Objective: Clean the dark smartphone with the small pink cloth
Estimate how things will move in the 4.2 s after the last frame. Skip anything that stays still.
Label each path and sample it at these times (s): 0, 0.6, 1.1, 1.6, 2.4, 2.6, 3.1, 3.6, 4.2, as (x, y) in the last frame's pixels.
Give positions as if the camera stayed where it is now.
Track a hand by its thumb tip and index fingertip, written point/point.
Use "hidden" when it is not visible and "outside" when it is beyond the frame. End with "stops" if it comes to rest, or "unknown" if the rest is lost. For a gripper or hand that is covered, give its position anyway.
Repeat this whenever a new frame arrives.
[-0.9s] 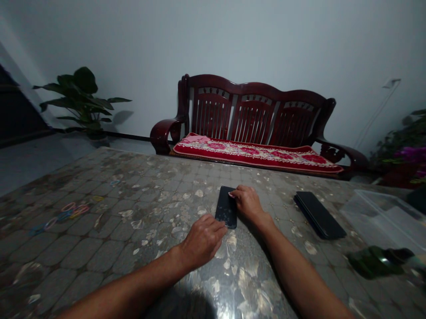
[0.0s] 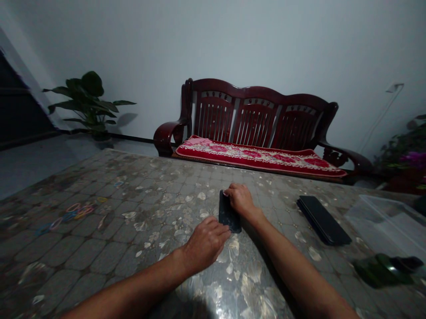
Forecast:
small pink cloth: (226, 193) (229, 201) (233, 205) (232, 208) (233, 213) (233, 213) (237, 218) (236, 209) (241, 204)
left hand: (224, 240)/(231, 238) (224, 239)/(231, 238) (223, 240)/(231, 239) (222, 240)/(231, 238) (212, 208)/(233, 199) (213, 207)/(239, 199) (212, 210)/(231, 199) (213, 217)/(214, 202) (230, 231)/(220, 215)
right hand: (230, 194)/(225, 195) (235, 203)/(227, 205) (238, 205)/(230, 206) (240, 209)/(230, 211) (238, 213)/(230, 216) (237, 214)/(231, 217) (240, 217)/(235, 221) (242, 211)/(235, 213) (245, 204)/(240, 206)

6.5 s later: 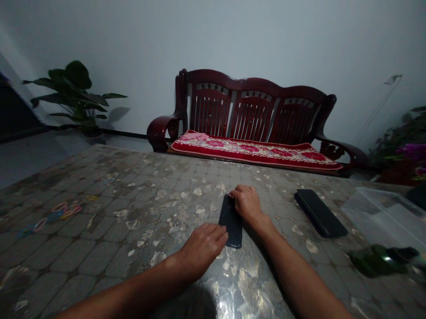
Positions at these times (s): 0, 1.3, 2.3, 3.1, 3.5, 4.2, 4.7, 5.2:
dark smartphone: (231, 220) (231, 220) (231, 220) (231, 219) (231, 219) (231, 219) (229, 216) (225, 211)
small pink cloth: (232, 195) (226, 203) (227, 199) (227, 208) (228, 203) (230, 198) (229, 196) (225, 204)
left hand: (221, 244)/(230, 239) (224, 242)/(226, 240) (224, 238)/(226, 238) (224, 240)/(225, 239) (223, 238)/(226, 239) (223, 239)/(227, 238) (221, 238)/(225, 236) (217, 233)/(220, 233)
right hand: (235, 197)/(230, 197) (232, 205)/(224, 206) (232, 200)/(225, 201) (236, 210)/(225, 212) (237, 205)/(226, 206) (236, 199)/(228, 201) (235, 198)/(226, 199) (231, 204)/(223, 207)

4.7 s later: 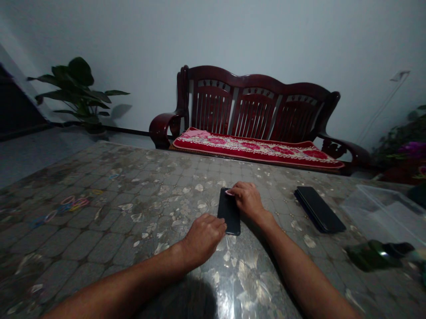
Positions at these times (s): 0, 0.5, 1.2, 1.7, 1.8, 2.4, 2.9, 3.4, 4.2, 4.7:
left hand: (222, 231)/(225, 230) (218, 227)/(221, 227) (218, 223)/(221, 222) stops
right hand: (236, 194)/(227, 195) (231, 200)/(223, 203) (236, 193)/(228, 195) (232, 188)/(225, 189) (231, 191)/(224, 191) (231, 195)/(223, 196) (230, 191)/(222, 192) (231, 193)/(221, 193) (233, 196)/(224, 197) (236, 190)/(227, 191)

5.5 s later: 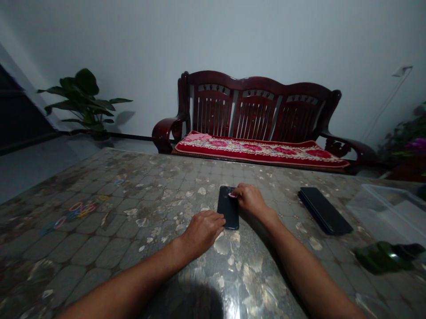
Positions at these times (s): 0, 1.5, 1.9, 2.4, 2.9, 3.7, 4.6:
dark smartphone: (228, 207) (229, 206) (229, 208) (227, 198) (227, 200) (233, 215) (232, 213)
small pink cloth: (232, 195) (234, 196) (236, 204) (238, 194) (236, 198) (239, 194) (226, 201)
left hand: (222, 228)/(226, 225) (211, 203)/(229, 187) (214, 198)/(237, 193) (214, 204)/(217, 191) (223, 211)/(213, 199) (224, 236)/(226, 223) (231, 239)/(225, 228)
right hand: (239, 196)/(231, 196) (237, 195)/(232, 196) (234, 205)/(232, 207) (245, 196)/(236, 195) (241, 198)/(235, 198) (244, 196)/(237, 196) (233, 202)/(224, 203)

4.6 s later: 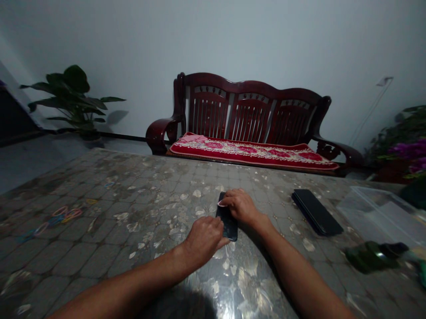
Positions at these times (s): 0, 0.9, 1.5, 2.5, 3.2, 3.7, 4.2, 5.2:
dark smartphone: (227, 215) (222, 212) stops
small pink cloth: (222, 204) (230, 192) (228, 194) (224, 189) (222, 188) (220, 189) (219, 189) (222, 198)
left hand: (227, 242)/(220, 231) (221, 236)/(217, 226) (221, 237)/(217, 226) (221, 237)/(217, 227) (220, 237)/(217, 230) (220, 236)/(217, 230) (220, 236)/(217, 228) (220, 232)/(217, 225)
right hand: (229, 204)/(220, 206) (237, 194)/(228, 193) (234, 196)/(226, 196) (230, 190)/(223, 191) (226, 189)/(221, 191) (226, 190)/(219, 191) (224, 190)/(218, 191) (229, 199)/(221, 199)

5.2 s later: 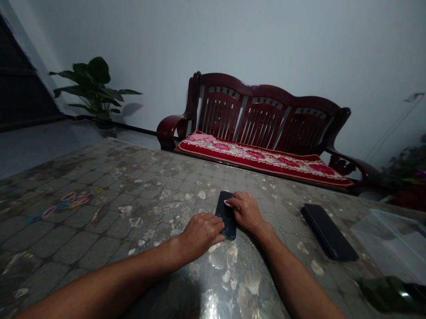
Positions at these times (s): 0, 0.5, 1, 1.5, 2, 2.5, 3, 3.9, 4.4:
small pink cloth: (228, 203) (230, 199) (232, 195) (232, 195) (233, 197) (229, 204) (228, 202) (228, 204) (223, 202)
left hand: (222, 239)/(220, 231) (222, 234)/(221, 226) (223, 215)/(223, 216) (209, 192)/(227, 190) (211, 191)/(227, 192) (216, 191)/(227, 192) stops
right hand: (235, 205)/(226, 204) (237, 202)/(228, 201) (236, 195)/(229, 195) (237, 197)/(229, 196) (238, 199)/(230, 198) (236, 206)/(227, 206) (235, 205)/(226, 204) (235, 205)/(225, 206) (229, 203)/(220, 203)

